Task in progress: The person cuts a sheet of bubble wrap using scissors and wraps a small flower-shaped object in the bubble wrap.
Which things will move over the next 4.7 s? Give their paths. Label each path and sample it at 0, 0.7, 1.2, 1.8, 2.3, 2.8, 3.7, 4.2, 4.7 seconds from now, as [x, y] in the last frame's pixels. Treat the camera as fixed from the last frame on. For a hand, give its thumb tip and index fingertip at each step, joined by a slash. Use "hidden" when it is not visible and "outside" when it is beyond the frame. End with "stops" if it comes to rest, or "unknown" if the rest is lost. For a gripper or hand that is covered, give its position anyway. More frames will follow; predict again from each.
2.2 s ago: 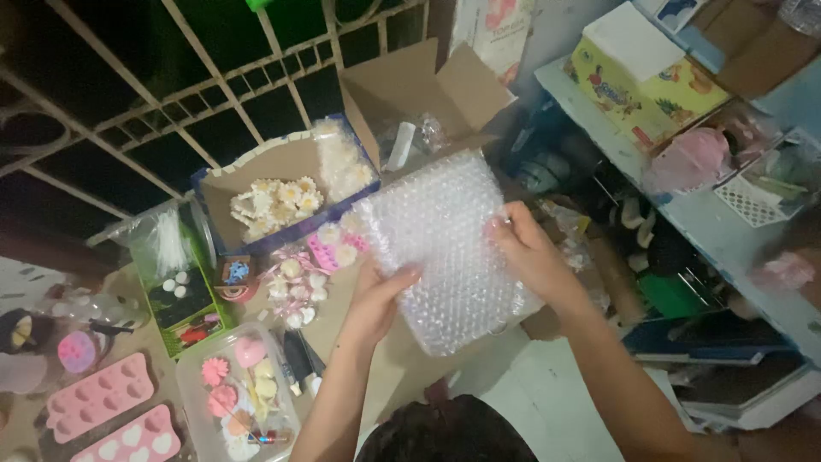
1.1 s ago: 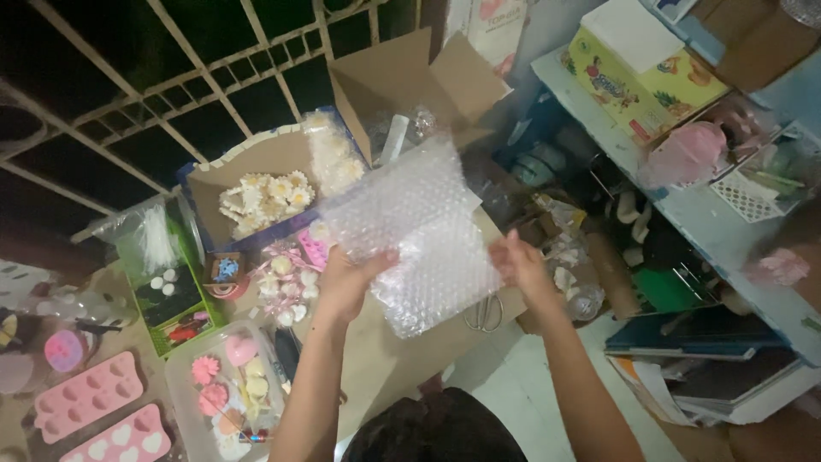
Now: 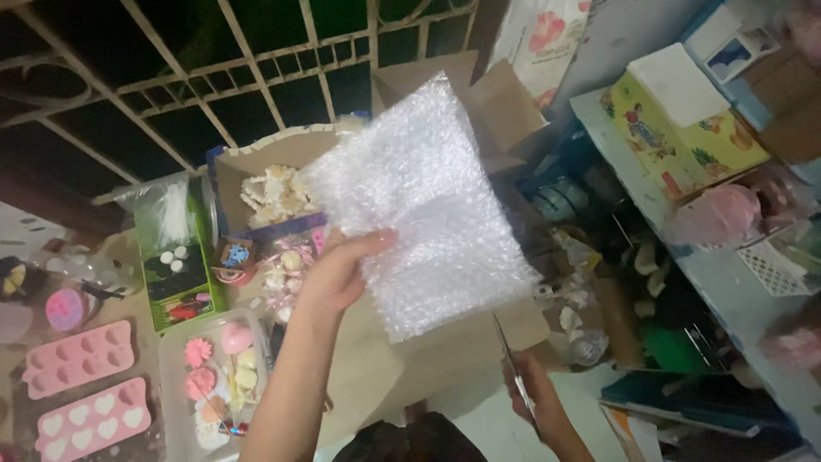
clear bubble wrap sheet: [421, 212] [434, 221] [423, 218] [436, 234] [434, 236] [449, 256] [456, 269] [451, 302] [445, 323]
large metal scissors: [513, 366] [514, 377] [506, 372] [498, 365] [493, 369] [492, 370] [504, 388] [520, 392] [524, 407]
left hand: [384, 243]/[380, 207] [407, 250]/[403, 208] [398, 249]/[393, 212] [410, 261]/[404, 222] [409, 263]/[403, 223] [423, 283]/[421, 248] [434, 294]/[437, 264] [363, 238]/[404, 212] [414, 290]/[441, 268]
right hand: [528, 364]/[506, 367] [504, 405]/[495, 369] [499, 401]/[500, 368] [490, 387]/[483, 365] [489, 388]/[483, 376] [482, 383]/[478, 376] [493, 381]/[482, 367] [503, 399]/[495, 363] [511, 410]/[501, 378]

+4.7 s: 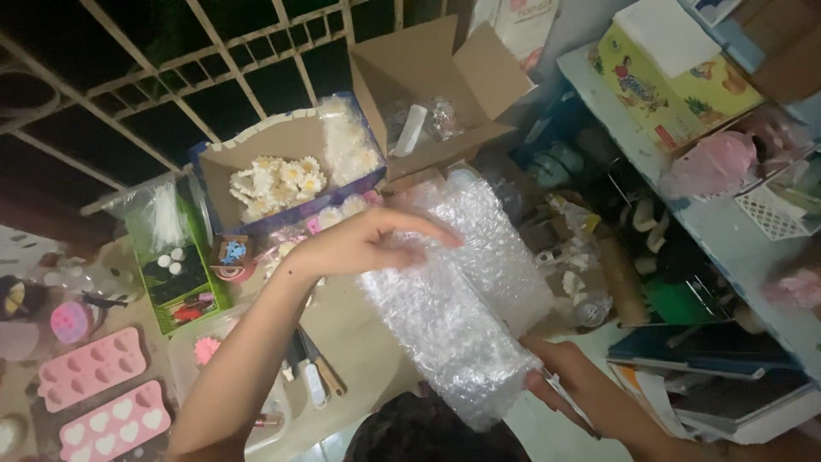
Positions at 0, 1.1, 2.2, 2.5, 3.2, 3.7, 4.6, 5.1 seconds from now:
clear bubble wrap sheet: [455, 295] [453, 305] [462, 320] [469, 336] [468, 374] [415, 281] [447, 274] [440, 199]
large metal scissors: [541, 370] [539, 372] [531, 372] [525, 370] [516, 370] [527, 331] [528, 228] [562, 195]
wide bubble wrap piece: hidden hidden hidden hidden hidden [409, 215] [378, 214] hidden
left hand: [421, 264]/[447, 240] [418, 284]/[464, 253] [442, 298]/[477, 273] [454, 315]/[492, 279] [473, 368]/[498, 332] [391, 264]/[376, 231] [391, 191]/[373, 110] [430, 256]/[440, 210]
right hand: [527, 374]/[513, 344] [522, 391]/[519, 373] [520, 389]/[528, 389] [530, 394]/[512, 351] [539, 370]/[513, 367] [542, 349]/[528, 385] [474, 289]/[504, 269] [501, 235]/[528, 228]

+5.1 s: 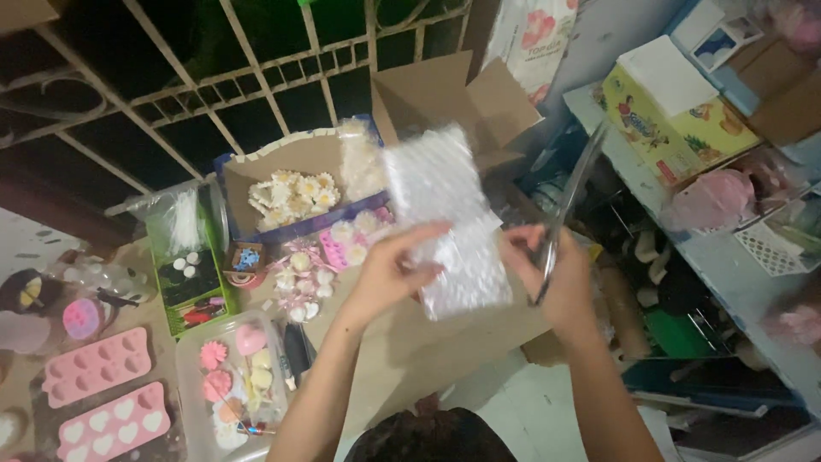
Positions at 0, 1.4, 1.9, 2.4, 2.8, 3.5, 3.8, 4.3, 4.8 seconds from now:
clear bubble wrap sheet: [446, 221] [430, 170] [427, 172] [445, 193] [466, 209] [472, 233] [480, 240] [473, 244] [476, 259]
large metal scissors: [559, 221] [500, 338] [492, 332] [486, 324] [491, 326] [500, 342] stops
left hand: [434, 273]/[446, 230] [433, 247]/[430, 173] [431, 253]/[427, 174] [436, 272]/[438, 191] [451, 288]/[459, 207] [443, 263]/[454, 197] [450, 267]/[459, 202] [450, 279]/[461, 205] [445, 265]/[466, 232]
right hand: [503, 256]/[527, 251] [484, 341]/[494, 336] [480, 345]/[482, 338] [480, 347]/[487, 340] [477, 342]/[477, 336] [483, 342]/[484, 345] [482, 350]/[480, 334] [486, 342]/[479, 339] [490, 353]/[481, 322]

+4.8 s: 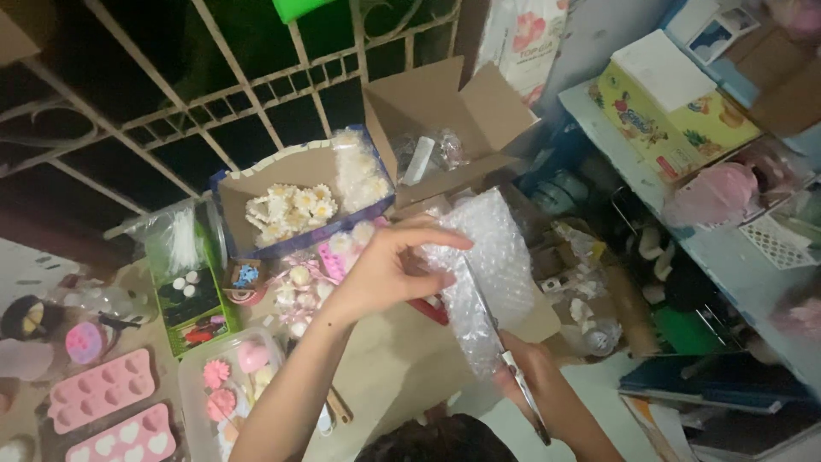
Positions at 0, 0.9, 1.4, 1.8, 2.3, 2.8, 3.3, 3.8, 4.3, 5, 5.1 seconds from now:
clear bubble wrap sheet: [477, 276] [474, 318] [465, 344] [437, 281] [415, 271] [419, 313] [414, 306] [393, 239] [364, 299] [301, 289] [303, 288]
large metal scissors: [504, 353] [504, 370] [490, 384] [515, 328] [510, 324] [491, 340] stops
left hand: [446, 283]/[466, 249] [448, 314]/[470, 283] [436, 343]/[449, 312] [418, 275]/[413, 245] [397, 281]/[396, 268] [378, 287]/[377, 280] [395, 288]/[392, 290] [385, 248]/[384, 256] [350, 301]/[356, 296] [300, 303]/[296, 286] [300, 294]/[296, 277]
right hand: [495, 368]/[485, 336] [496, 390]/[477, 349] [476, 386]/[466, 382] [508, 330]/[503, 352] [501, 332]/[518, 341] [421, 311]/[418, 276] [419, 283]/[421, 275] [431, 248]/[430, 245] [361, 250]/[360, 248] [347, 219]/[356, 207] [346, 220]/[358, 204]

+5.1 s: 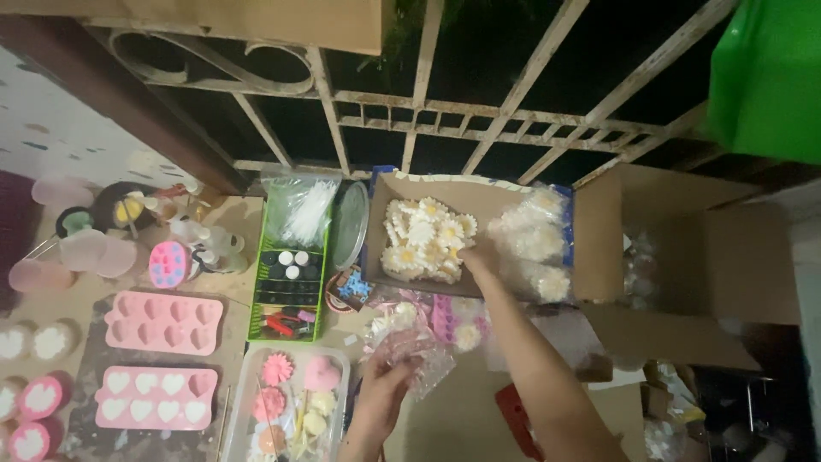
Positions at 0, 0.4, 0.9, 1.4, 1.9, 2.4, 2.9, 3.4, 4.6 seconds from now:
clear bubble wrap sheet: [417, 359] [440, 358] [513, 454] outside outside outside outside outside outside
white daisy-shaped piece with yellow center: hidden [481, 249] [551, 413] outside outside outside outside outside outside
left hand: [412, 368]/[412, 338] [436, 354]/[430, 319] [485, 411]/[518, 392] outside outside outside outside outside outside
right hand: [462, 253]/[481, 241] [495, 256]/[500, 249] [580, 434]/[578, 408] outside outside outside outside outside outside

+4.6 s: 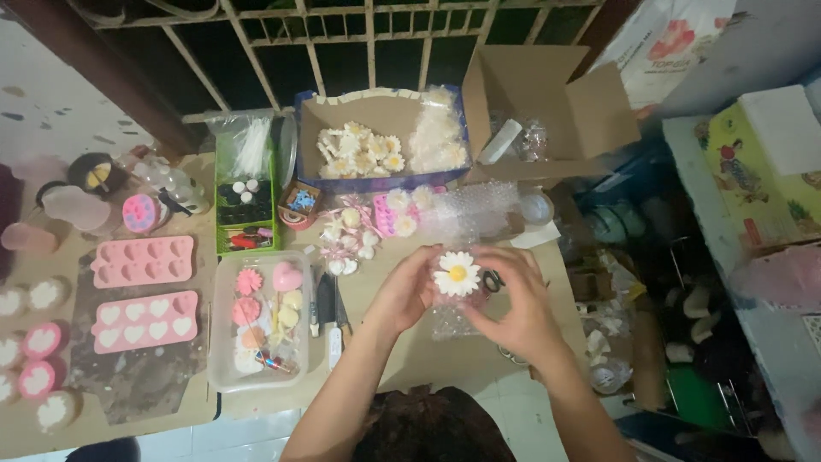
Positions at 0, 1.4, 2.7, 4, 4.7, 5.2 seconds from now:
clear bubble wrap sheet: [455, 305] [444, 311] [458, 307] [425, 279] [450, 258] [451, 258]
white daisy-shaped piece with yellow center: [457, 273] [442, 258] [453, 313] [426, 276] [450, 257] [451, 257]
left hand: [432, 247]/[457, 252] [436, 260]/[445, 233] [450, 304]/[460, 294] [424, 285]/[426, 274] [443, 261]/[443, 262] [445, 261]/[447, 260]
right hand: [464, 300]/[477, 262] [476, 305]/[482, 291] [459, 280]/[460, 266] [516, 271]/[509, 265] [482, 298]/[481, 299] [475, 327]/[474, 328]

